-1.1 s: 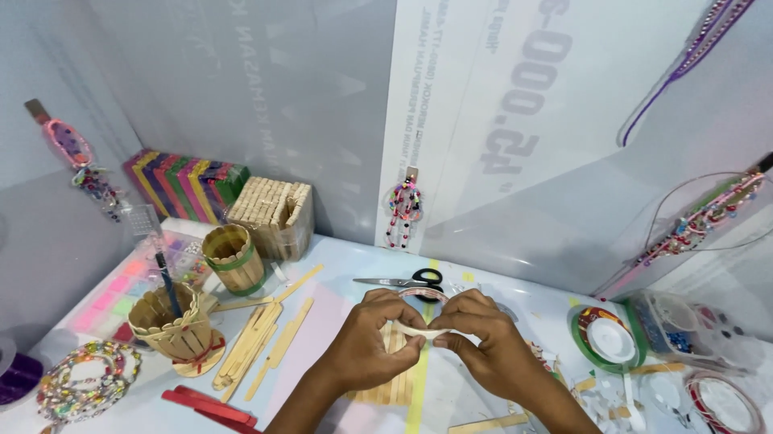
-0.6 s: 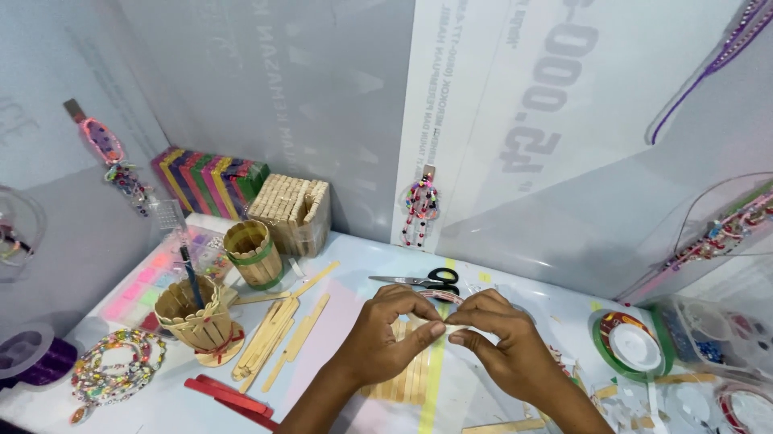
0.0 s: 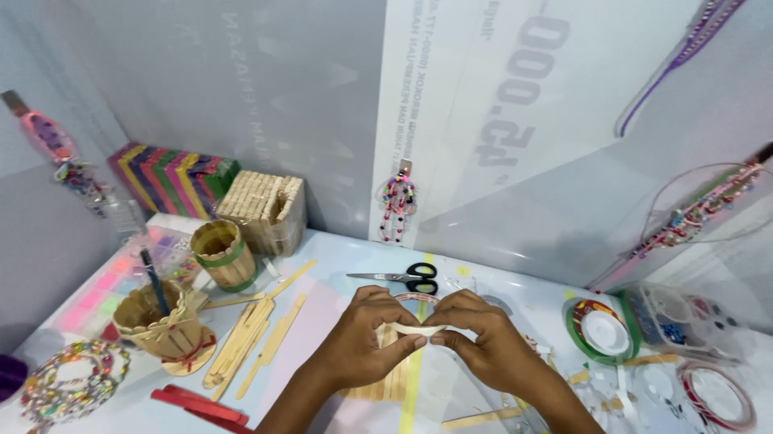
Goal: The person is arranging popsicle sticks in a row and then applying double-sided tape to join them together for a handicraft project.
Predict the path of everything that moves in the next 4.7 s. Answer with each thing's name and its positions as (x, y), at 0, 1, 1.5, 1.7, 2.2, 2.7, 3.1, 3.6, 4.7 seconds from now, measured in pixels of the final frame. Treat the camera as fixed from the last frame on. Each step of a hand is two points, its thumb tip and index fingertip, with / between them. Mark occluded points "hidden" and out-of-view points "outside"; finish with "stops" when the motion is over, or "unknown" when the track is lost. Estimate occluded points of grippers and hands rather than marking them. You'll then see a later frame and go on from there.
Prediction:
white double-sided tape roll with red-printed core: (415, 315) (417, 301) (408, 287) (409, 288) (412, 297) (438, 309) (489, 255) (509, 247) (480, 281)
thin white double-sided tape roll: (715, 395) (715, 395) (590, 407) (551, 410) (470, 418) (459, 430) outside (480, 385) (461, 294)
left hand: (424, 340)/(417, 333) (413, 323)/(409, 320) (400, 303)/(406, 313) (398, 299)/(406, 313) (388, 283)/(404, 293) (412, 293)/(429, 300) outside/(462, 430) (455, 422)/(454, 415) (457, 311)/(456, 303)
right hand: (430, 336)/(420, 325) (674, 320)/(660, 303) unknown

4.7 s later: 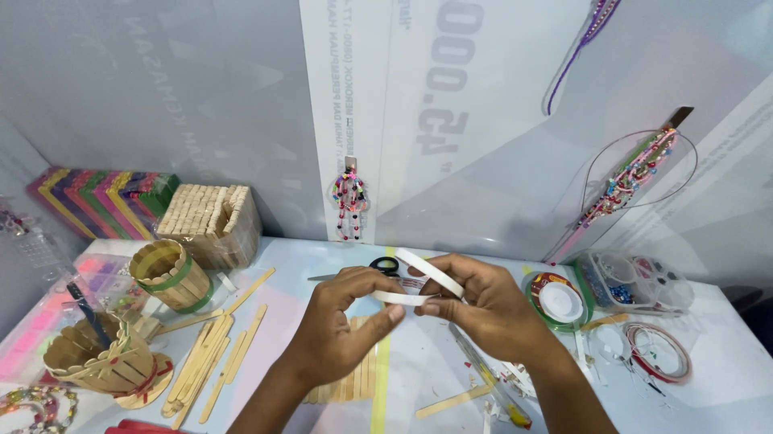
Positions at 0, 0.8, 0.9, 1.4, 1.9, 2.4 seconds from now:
white double-sided tape roll with red-printed core: (429, 274) (422, 278) (414, 294) (411, 300) (417, 309) (418, 310)
thin white double-sided tape roll: (401, 292) (342, 354) (344, 348) (349, 348) stops
left hand: (405, 308)/(406, 299) (364, 293)/(374, 296) (380, 301)/(386, 282) (390, 298)/(391, 280) (399, 306)/(399, 294) (397, 308)/(399, 298)
right hand: (419, 307)/(410, 276) (422, 293)/(402, 279) (417, 299)/(392, 282) (417, 298)/(410, 285) (408, 307)/(406, 298) (411, 303)/(408, 296)

